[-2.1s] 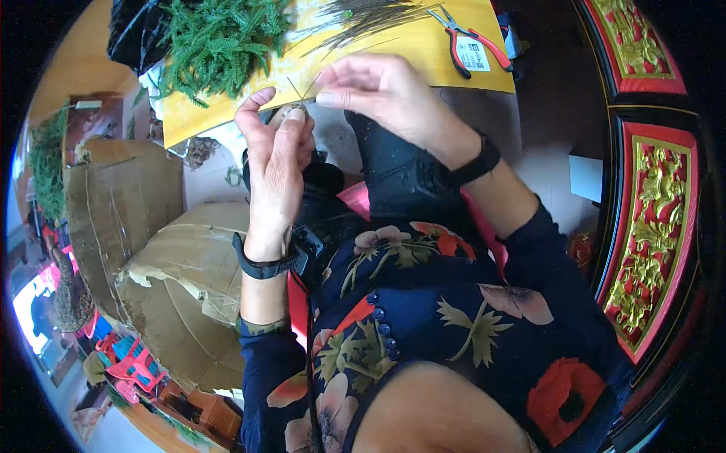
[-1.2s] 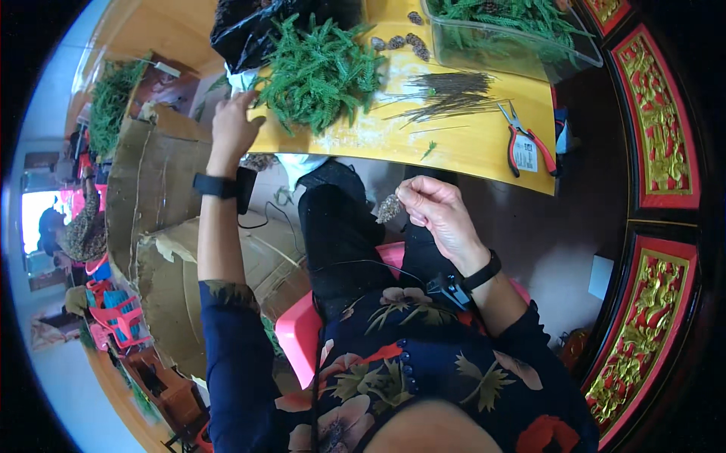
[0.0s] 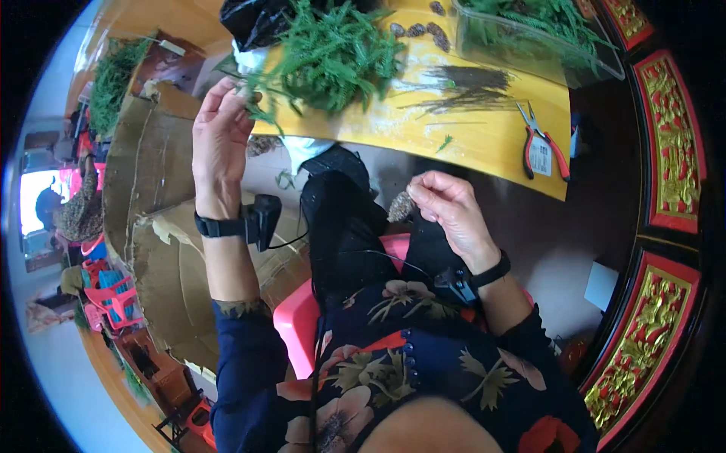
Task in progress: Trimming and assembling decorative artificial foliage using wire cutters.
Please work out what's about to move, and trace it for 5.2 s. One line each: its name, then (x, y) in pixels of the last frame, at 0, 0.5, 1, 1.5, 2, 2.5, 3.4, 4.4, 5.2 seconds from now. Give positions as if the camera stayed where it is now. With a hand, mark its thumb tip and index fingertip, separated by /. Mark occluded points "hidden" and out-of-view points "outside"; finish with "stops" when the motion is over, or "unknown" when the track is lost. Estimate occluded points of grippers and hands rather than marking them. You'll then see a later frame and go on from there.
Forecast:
frosted pine cone on a wire: (400, 207) (407, 197) (423, 191) (438, 172) (426, 180) (411, 193) (431, 175) (409, 192) (409, 194)
green artificial fir sprig: (259, 97) (401, 154) (397, 155) (364, 143) (333, 142) (368, 154) (388, 156) (393, 160) (398, 164)
left hand: (244, 96)/(238, 78) (375, 123)/(370, 97) (360, 148)/(364, 128) (333, 137)/(332, 121) (338, 133)/(363, 117) (384, 150)/(404, 124) (365, 155)/(368, 144) (376, 155)/(378, 137) (389, 160)/(393, 144)
right hand: (416, 190)/(412, 192) (422, 184)/(416, 187) (443, 171)/(427, 168) (461, 152)/(442, 150) (450, 155)/(432, 156) (430, 174)/(415, 175) (447, 155)/(434, 154) (416, 177)/(416, 171) (415, 179)/(416, 170)

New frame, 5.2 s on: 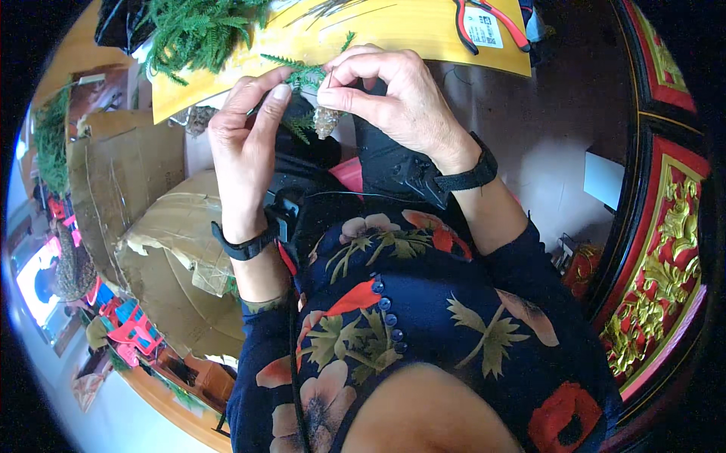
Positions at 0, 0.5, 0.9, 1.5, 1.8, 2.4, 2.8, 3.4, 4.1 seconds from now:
frosted pine cone on a wire: (326, 120) (330, 113) (338, 93) (329, 93) (324, 93) (321, 98) (320, 94) (327, 94) (328, 93)
green artificial fir sprig: (301, 91) (308, 95) (306, 99) (304, 88) (310, 95) (293, 85) (293, 80) (308, 96) (313, 111)
left hand: (288, 90)/(289, 72) (295, 92)/(301, 85) (275, 86)/(284, 84) (279, 84)/(287, 81) (293, 88)/(301, 87) (266, 85)/(271, 78) (271, 84)/(272, 71) (280, 88)/(286, 78) (278, 92)/(292, 85)
right hand: (326, 100)/(327, 90) (330, 92)/(330, 91) (342, 67)/(332, 66) (328, 84)/(329, 74) (334, 80)/(334, 73) (334, 85)/(335, 80) (331, 77)/(331, 71) (332, 79)/(332, 69) (344, 67)/(327, 70)

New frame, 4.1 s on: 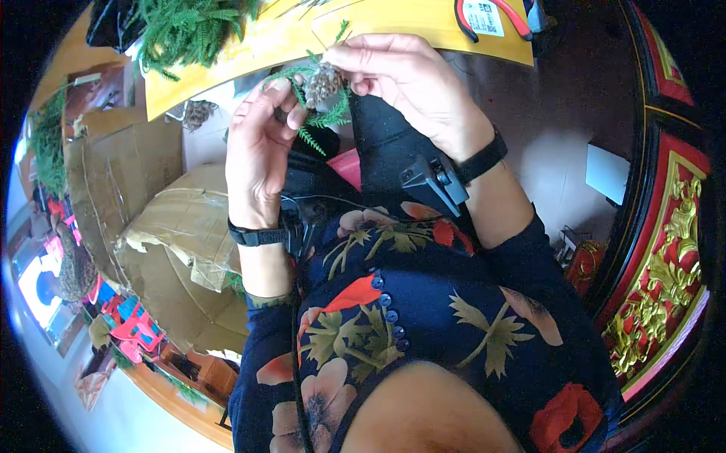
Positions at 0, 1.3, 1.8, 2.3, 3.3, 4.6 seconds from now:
frosted pine cone on a wire: (323, 86) (329, 95) (310, 84) (315, 80) (308, 120) (317, 120)
green artificial fir sprig: (309, 104) (317, 67) (298, 73) (301, 73) (288, 109) (323, 97)
left hand: (272, 85)/(287, 78) (295, 78)/(300, 65) (274, 76)/(290, 73) (279, 80)/(290, 69) (287, 100)/(291, 88) (304, 96)/(308, 88)
right hand: (340, 58)/(322, 61) (332, 72)/(336, 66) (314, 97)/(322, 77) (321, 89)/(326, 62) (309, 83)/(304, 74) (476, 24)/(506, 0)

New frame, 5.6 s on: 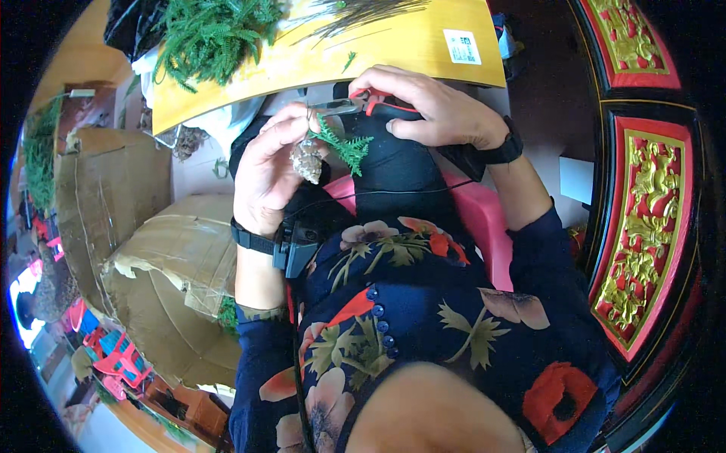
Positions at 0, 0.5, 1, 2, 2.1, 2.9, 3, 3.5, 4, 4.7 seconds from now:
frosted pine cone on a wire: (306, 161) (294, 165) (306, 135) (304, 133) (303, 137) (288, 156) (287, 152) (298, 138) (288, 137) (282, 150)
green artificial fir sprig: (343, 144) (338, 145) (282, 121) (273, 125) (307, 121) (321, 154) (318, 155) (306, 133) (307, 138) (301, 157)
red and black handled pliers: (365, 104) (349, 106) (346, 104) (336, 104) (343, 97) (341, 96) (341, 92) stops
left hand: (295, 123)/(309, 118) (290, 120)/(312, 111) (299, 113)/(297, 108) (291, 110)/(292, 105) (285, 111)/(291, 103) (290, 117)/(303, 109) (295, 115)/(308, 107) (295, 102)/(296, 100) (284, 106)/(285, 92) (282, 115)/(294, 107)
right hand: (395, 123)/(358, 95) (371, 121)/(349, 97) (363, 122)/(367, 105) (357, 120)/(354, 96) (357, 111)/(351, 85) (356, 106)/(344, 84) (357, 104)/(346, 84) (337, 114)/(342, 98) (354, 108)/(358, 81) (354, 93)/(348, 67)

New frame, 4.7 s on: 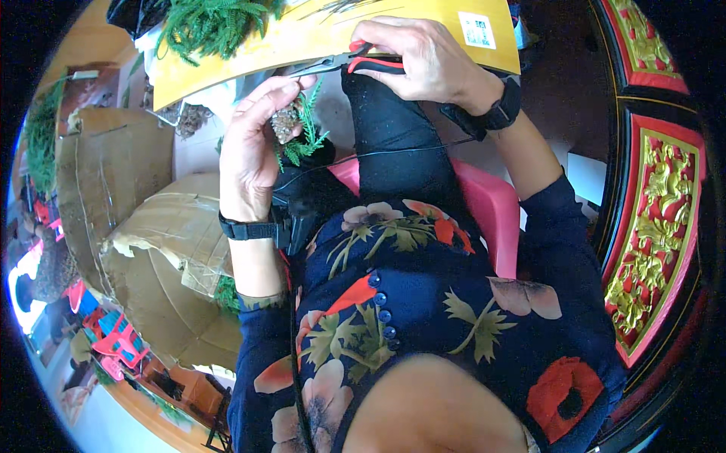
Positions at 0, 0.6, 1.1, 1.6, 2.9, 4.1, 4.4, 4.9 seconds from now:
frosted pine cone on a wire: (285, 123) hidden hidden (295, 106) (264, 95) (271, 110) stops
green artificial fir sprig: (305, 131) (298, 108) (298, 113) (307, 111) (271, 99) (282, 102) stops
red and black handled pliers: (352, 61) (347, 68) (339, 77) (342, 77) (312, 71) (320, 69) (318, 74) (313, 71)
left hand: (286, 87)/(300, 79) (281, 74)/(284, 67) (281, 77)/(284, 68) (287, 82)/(291, 68) (264, 89)/(254, 73) (269, 85)/(269, 69) stops
right hand: (364, 69)/(358, 42) (343, 95)/(352, 77) (345, 98)/(363, 80) (346, 101)/(366, 87) (323, 102)/(318, 98) (341, 108)/(328, 87) (342, 108)/(313, 70) (335, 97)/(336, 73)

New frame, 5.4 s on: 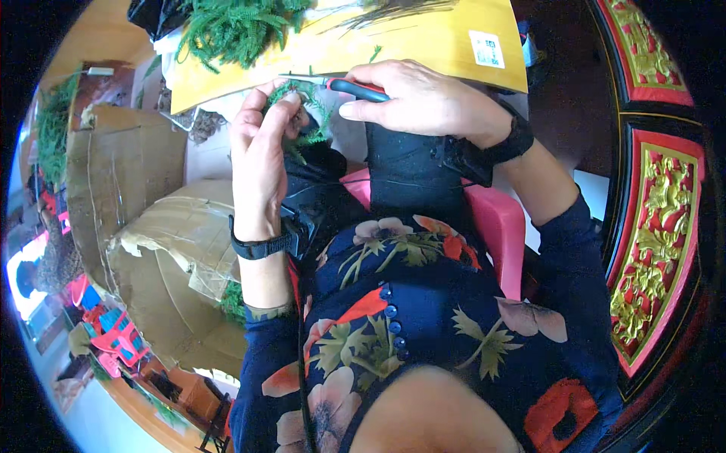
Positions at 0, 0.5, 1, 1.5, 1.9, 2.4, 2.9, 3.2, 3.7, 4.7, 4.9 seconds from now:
frosted pine cone on a wire: (297, 120) (304, 80) hidden hidden hidden hidden hidden hidden hidden hidden hidden
green artificial fir sprig: (306, 111) (313, 81) hidden hidden hidden hidden hidden hidden hidden hidden hidden
red and black handled pliers: (337, 85) (352, 68) outside (484, 30) (474, 27) (482, 32) stops
thin brown wire: hidden hidden hidden hidden hidden (411, 35) (460, 22) (453, 24) (387, 44) (379, 63) (378, 67)
small brown pine cone: hidden hidden hidden hidden hidden hidden hidden outside (354, 38) (361, 63) (364, 69)
left hand: (294, 94)/(294, 81) (314, 96)/(288, 66) (322, 109)/(300, 82) (363, 44)/(358, 34) (356, 32)/(350, 29) (395, 50)/(397, 38) outside outside (356, 43)/(335, 16) (352, 67)/(350, 46) (341, 66)/(350, 50)
right hand: (350, 109)/(353, 87) (371, 89)/(376, 69) outside (464, 46)/(495, 32) (451, 42)/(485, 25) (427, 36)/(418, 35) (454, 30)/(438, 34) (452, 36)/(441, 34) (415, 50)/(412, 42) (393, 70)/(393, 62) (390, 71)/(392, 65)

